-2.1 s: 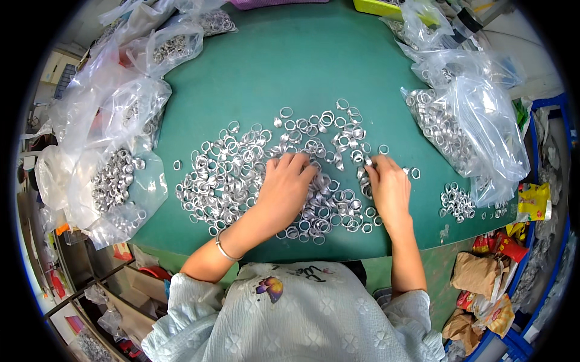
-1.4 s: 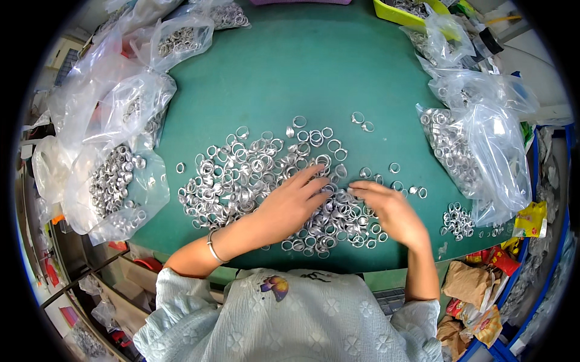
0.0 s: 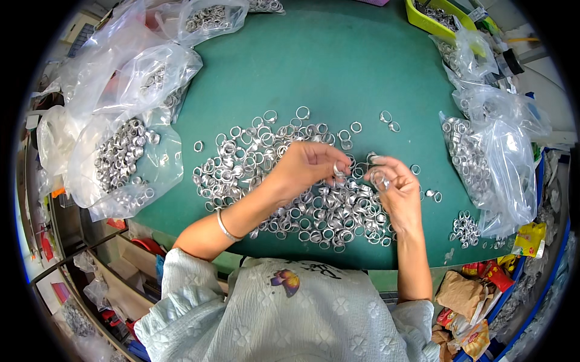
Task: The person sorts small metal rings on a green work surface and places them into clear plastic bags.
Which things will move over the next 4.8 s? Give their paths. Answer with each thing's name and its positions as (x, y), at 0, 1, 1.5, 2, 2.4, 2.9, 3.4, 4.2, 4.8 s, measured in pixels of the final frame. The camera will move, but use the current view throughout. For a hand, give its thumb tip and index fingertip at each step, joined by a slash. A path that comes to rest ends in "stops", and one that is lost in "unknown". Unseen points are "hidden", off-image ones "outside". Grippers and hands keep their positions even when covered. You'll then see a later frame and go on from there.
silver ring: hidden (338, 169) (354, 201) (513, 200) hidden hidden hidden hidden hidden
handful of silver rings: (339, 170) (322, 193) (313, 205) hidden hidden hidden (320, 239) (272, 245) (247, 228)
left hand: (345, 167)/(348, 162) (305, 204)/(318, 194) (319, 214)/(324, 196) (328, 217)/(334, 204) (322, 213)/(329, 201) (312, 220)/(320, 208) (327, 253)/(330, 230) (280, 250)/(286, 247) (262, 218)/(258, 204)
right hand: (374, 176)/(373, 162) (352, 181)/(352, 172) (364, 200)/(355, 199) (511, 205)/(512, 202) (525, 192)/(528, 185) (361, 210)/(365, 205) (343, 236)/(335, 233) (329, 229)/(333, 218) (275, 179)/(278, 176)

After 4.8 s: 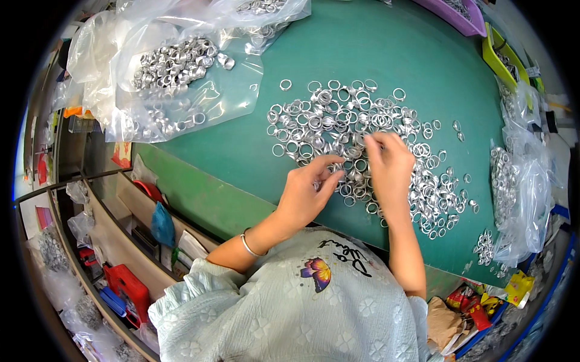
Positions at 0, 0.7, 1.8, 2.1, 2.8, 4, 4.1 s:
handful of silver rings: (319, 184) (330, 196) (315, 191) (311, 189) (321, 190) (326, 193) (326, 193)
left hand: (340, 177)/(341, 161) (360, 202)/(366, 177) (336, 188)/(345, 182) (329, 186)/(341, 184) (345, 188)/(351, 167) (353, 197)/(361, 176) (353, 196)/(361, 176)
right hand: (365, 142)/(368, 140) (374, 181)/(356, 183) (378, 171)/(385, 161) (374, 153)/(376, 153) (379, 170)/(369, 166) (363, 190)/(362, 178) (363, 190)/(362, 178)

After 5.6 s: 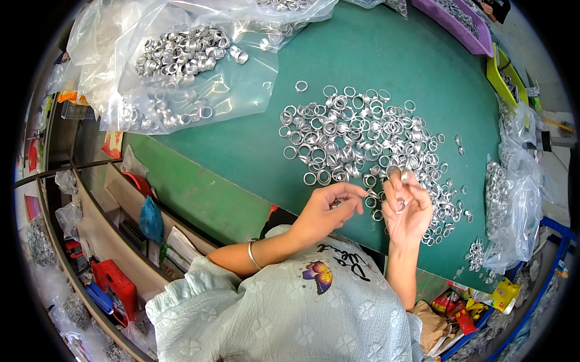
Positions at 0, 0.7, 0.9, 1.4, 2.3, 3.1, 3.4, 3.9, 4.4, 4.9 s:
handful of silver rings: (336, 204) (349, 200) (350, 201) (330, 191) (315, 199) (332, 197) (323, 197) (324, 195) (332, 191) (334, 196)
few silver rings: (401, 205) (389, 207) (385, 207) (365, 199) (377, 201) (384, 204) hidden hidden hidden (383, 208)
left hand: (356, 203)/(366, 196) (364, 200)/(377, 198) (368, 206)/(376, 199) (349, 182)/(358, 176) (339, 186)/(352, 173) (353, 197)/(360, 182) (342, 197)/(352, 201) (346, 193)/(355, 186) (360, 194)/(365, 170) (343, 188)/(353, 177)
right hand: (410, 180)/(405, 167) (365, 214)/(372, 199) (367, 211)/(379, 193) (375, 179)/(365, 173) (378, 168)/(365, 177) (361, 194)/(360, 185) (356, 150)/(362, 153) (359, 148)/(367, 153) (373, 172)/(364, 182) (392, 179)/(380, 190)

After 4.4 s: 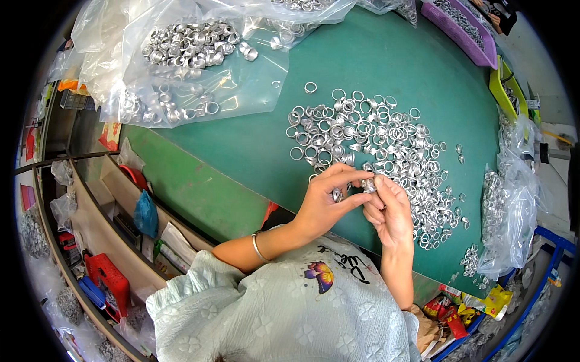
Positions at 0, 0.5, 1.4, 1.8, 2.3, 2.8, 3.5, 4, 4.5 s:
handful of silver rings: (337, 194) (339, 199) (330, 213) (337, 206) (331, 212) (312, 202) (329, 211) (319, 206) (315, 201)
few silver rings: hidden (386, 212) (377, 219) (372, 221) (383, 220) (387, 192) (379, 211) (391, 202) hidden
left hand: (364, 198)/(370, 174) (349, 192)/(358, 180) (344, 194)/(354, 195) (362, 214)/(368, 186) (354, 219)/(362, 194) (332, 197)/(342, 193) (352, 214)/(361, 191) (338, 203)/(343, 187) (331, 195)/(336, 182)
right hand: (378, 177)/(369, 186) (396, 184)/(384, 195) (365, 175)/(370, 177) (370, 194)/(360, 202) (389, 190)/(369, 195) (368, 175)/(367, 168) (368, 198)/(360, 200) (378, 192)/(385, 187) (358, 176)/(363, 173)

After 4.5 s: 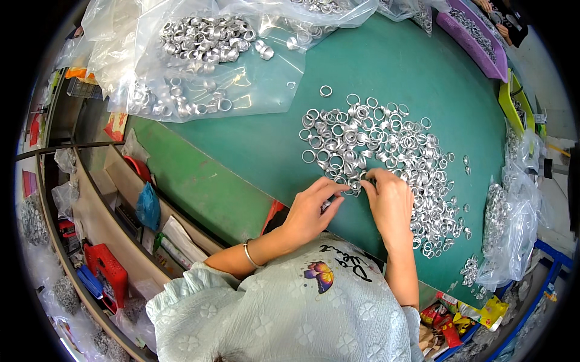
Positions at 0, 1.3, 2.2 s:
handful of silver rings: (325, 205) (378, 222) hidden
left hand: (342, 199)/(348, 187) (393, 227)/(405, 211) (402, 194)/(423, 187)
right hand: (369, 182)/(374, 180) (416, 227)/(410, 222) (428, 203)/(432, 196)

